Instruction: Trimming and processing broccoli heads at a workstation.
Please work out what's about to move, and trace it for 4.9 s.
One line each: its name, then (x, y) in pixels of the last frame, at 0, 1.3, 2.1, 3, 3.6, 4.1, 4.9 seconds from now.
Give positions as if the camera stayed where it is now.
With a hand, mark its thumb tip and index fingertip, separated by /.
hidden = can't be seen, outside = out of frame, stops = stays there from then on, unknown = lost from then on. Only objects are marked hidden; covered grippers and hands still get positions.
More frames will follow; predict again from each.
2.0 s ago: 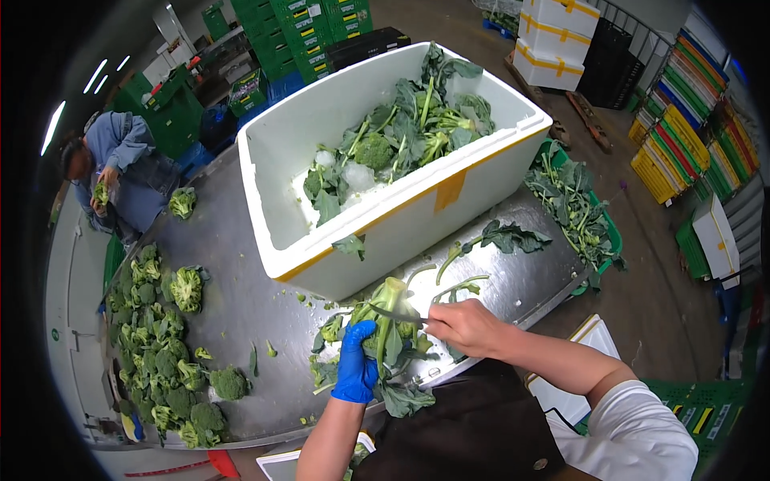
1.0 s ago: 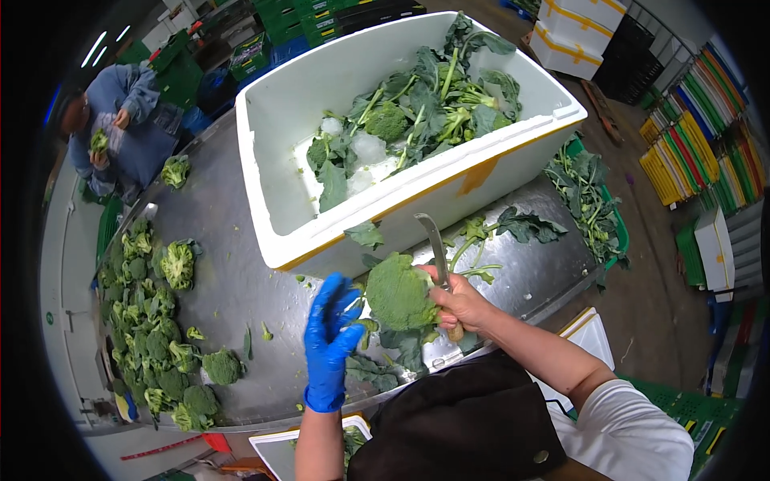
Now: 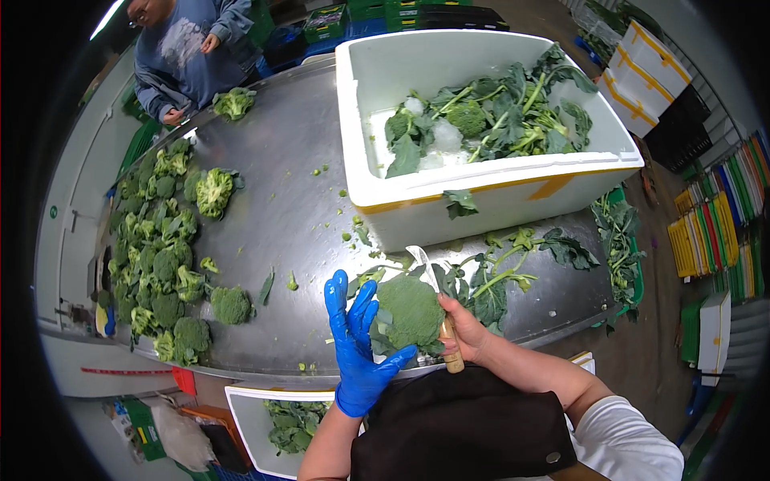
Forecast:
curved knife with wooden handle: (438, 301) (363, 295) (374, 313) (471, 117) (495, 89) (514, 98) (557, 119)
broccoli head: (407, 310) (251, 310) hidden hidden hidden hidden hidden
large broccoli head: (466, 118) (466, 118) (466, 118) (466, 125) (477, 111) (500, 91) (473, 83)
left hand: (418, 349)/(331, 283) (261, 308)/(261, 296) (166, 251)/(165, 237) (411, 196)/(415, 156) (409, 194)/(411, 157) (428, 177)/(428, 152) (485, 81)/(468, 65)
right hand: (435, 297)/(413, 313) (352, 322)/(354, 317) (362, 326)/(367, 316) (484, 128)/(472, 106) (490, 117)/(490, 92) (509, 102)/(533, 83) (536, 126)/(540, 114)

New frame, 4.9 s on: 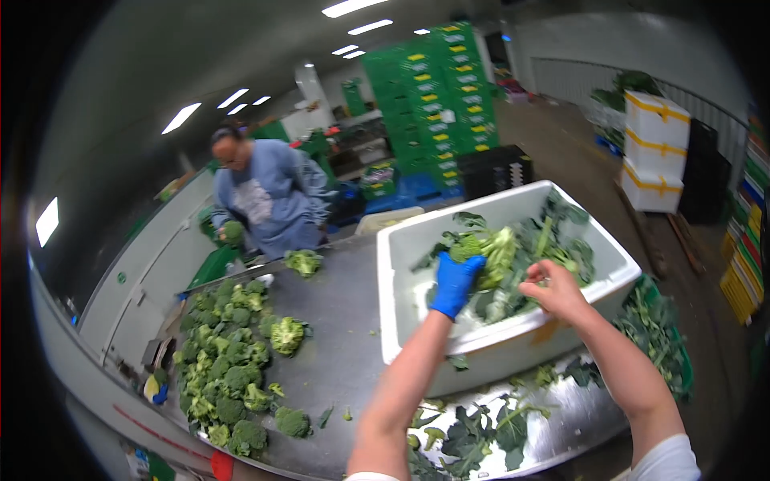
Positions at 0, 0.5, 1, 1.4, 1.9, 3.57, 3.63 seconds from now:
curved knife with wooden handle: (538, 278) (570, 324) (512, 416) (487, 436) (494, 432) (455, 424) (450, 421)
large broccoli head: (481, 256) (439, 310) (449, 438) (436, 427) (459, 431) (428, 442) (433, 443)
left hand: (480, 261)/(468, 249) (429, 317)/(437, 290) (438, 439)/(437, 423) (432, 431)/(423, 412) (455, 432)/(444, 410) (408, 437)/(419, 424) (410, 436)/(418, 425)
right hand: (518, 292)/(526, 277) (553, 336)/(551, 320) (510, 432)/(513, 417) (481, 443)/(485, 436) (495, 442)/(502, 441) (455, 433)/(471, 428) (452, 434)/(468, 432)

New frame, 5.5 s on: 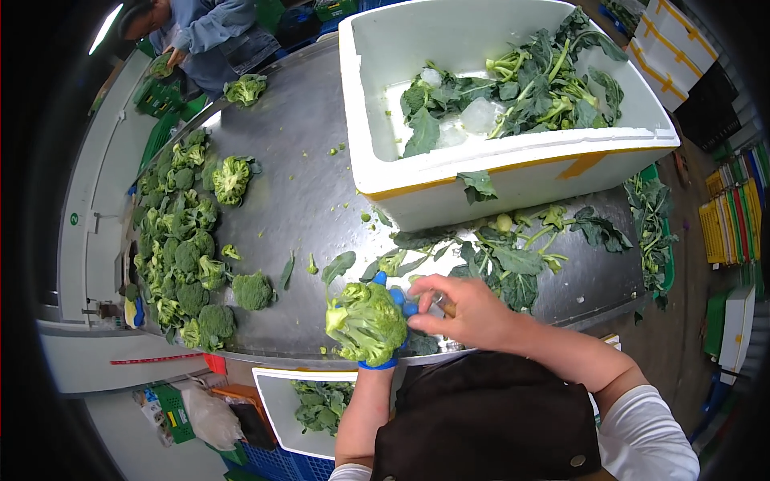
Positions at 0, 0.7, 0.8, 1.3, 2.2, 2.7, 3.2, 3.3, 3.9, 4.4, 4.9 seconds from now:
curved knife with wooden handle: (431, 298) (424, 287) (415, 287) (397, 286) (418, 282) (433, 278) (433, 261) (433, 268) (443, 325) (426, 317) (383, 282)
large broccoli head: (366, 322) (398, 305) (402, 303) (389, 314) (385, 302) (386, 317) (390, 296) (395, 303) (399, 289) (381, 291) (272, 293)
left hand: (384, 300)/(377, 276) (386, 316)/(382, 268) (399, 319)/(383, 269) (393, 319)/(366, 298) (327, 317)/(354, 284) (352, 316)/(374, 295) (315, 318)/(358, 296) (346, 328)/(341, 290) (392, 324)/(359, 271) (354, 313)/(349, 279) (245, 306)/(258, 280)
right hand: (417, 323)/(414, 292) (431, 313)/(438, 301) (420, 313)/(432, 301) (407, 299)/(421, 297) (408, 304)/(406, 273) (418, 285)/(426, 286) (424, 284)/(410, 288) (426, 283)/(413, 300) (432, 280)/(406, 304) (415, 287)/(398, 311) (371, 313)/(375, 315)

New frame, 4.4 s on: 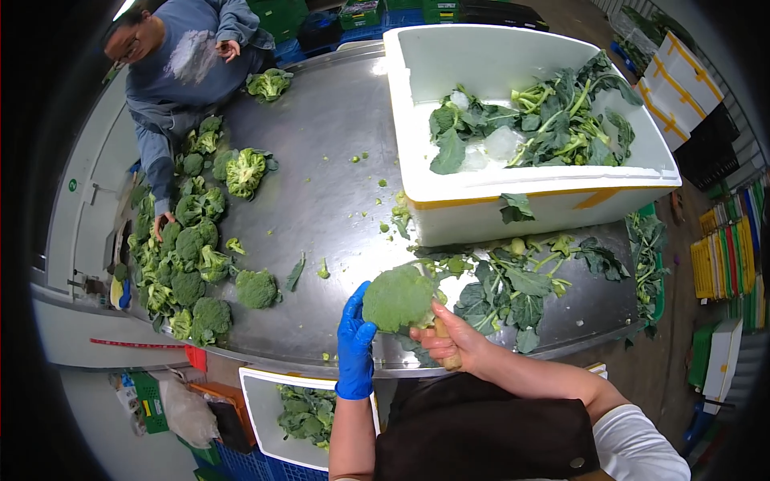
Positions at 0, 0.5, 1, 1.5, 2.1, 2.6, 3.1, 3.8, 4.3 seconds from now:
curved knife with wooden handle: (440, 329) (401, 293) (430, 315) (575, 113) (439, 117) (516, 85) (529, 161) (526, 335) (509, 313)
large broccoli head: (399, 301) (280, 293) hidden hidden hidden hidden hidden hidden hidden
small broccoli head: (446, 124) (446, 124) (446, 124) (446, 124) (451, 123) (509, 114) (536, 141) (477, 302) (472, 312)
white foam box with yellow tape: (523, 138) (523, 138) (523, 138) (523, 138) (506, 139) (516, 133) (515, 140) stops
left hand: (375, 320)/(366, 286) (249, 303)/(265, 278) (175, 242)/(176, 231) (392, 182)/(395, 171) (468, 218)/(468, 186) (476, 191)/(472, 161) (523, 185)/(500, 150) (464, 329)/(454, 291) (423, 292)/(456, 290)
right hand: (432, 299)/(413, 322) (388, 322)/(388, 324) (418, 323)/(422, 309) (561, 138)/(564, 151) (442, 140)/(454, 127) (513, 115)/(525, 104) (548, 205)/(581, 137) (522, 336)/(522, 334) (489, 313)/(483, 278)

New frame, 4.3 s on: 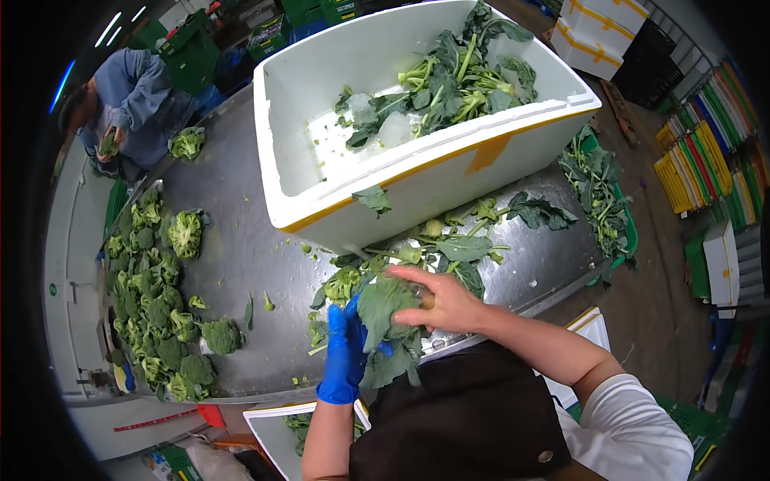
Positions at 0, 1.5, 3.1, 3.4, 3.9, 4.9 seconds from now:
curved knife with wooden handle: (426, 301) (364, 310) (330, 316) (354, 306) (367, 311) (471, 129)
small broccoli head: (385, 310) (341, 318) (302, 333) (240, 331) (148, 315) hidden
left hand: (331, 303)/(374, 290) (315, 316)/(374, 311) (304, 346)/(286, 320) (266, 337)/(206, 330) (144, 337)/(145, 325) (312, 199)/(308, 168)
right hand: (399, 307)/(393, 272) (363, 333)/(345, 297) (319, 329)/(320, 307) (349, 325)/(349, 317) (358, 324)/(360, 314) (488, 127)/(492, 123)

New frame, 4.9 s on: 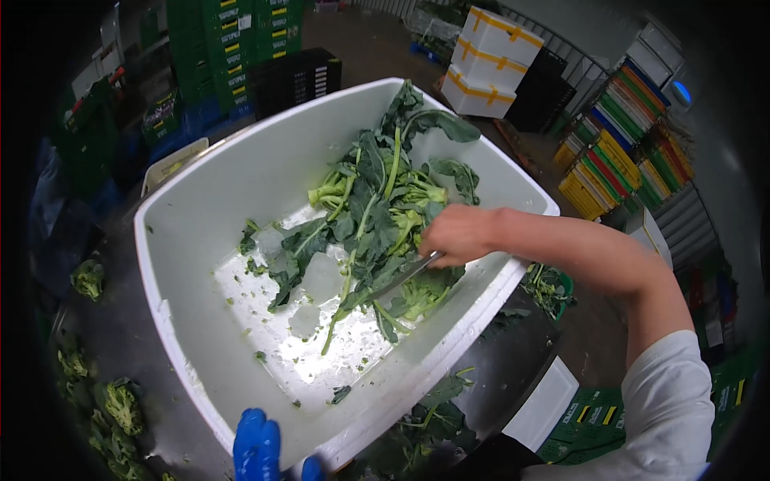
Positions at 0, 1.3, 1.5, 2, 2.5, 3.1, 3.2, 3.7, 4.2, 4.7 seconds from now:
curved knife with wooden handle: (415, 268) (524, 179) (531, 348) (444, 405) (409, 449) (397, 464) outside (376, 480) outside (350, 479)
broccoli head: (423, 286) (512, 312) (519, 477) (405, 480) (382, 471) outside outside outside outside outside
white foam box with yellow tape: (343, 271) (337, 253) (341, 265) stops
left hand: (301, 457)/(275, 424) (329, 464)/(299, 431) (416, 480)/(373, 428) outside/(384, 458) (371, 475)/(367, 459) outside/(352, 468) outside/(353, 469) outside/(349, 474) outside outside
right hand: (436, 264)/(437, 255) (543, 256)/(542, 238) (538, 405)/(530, 398) (443, 436)/(444, 420) (415, 456)/(431, 443) (414, 473)/(419, 454) outside/(418, 459) outside/(394, 475) outside outside/(344, 476)

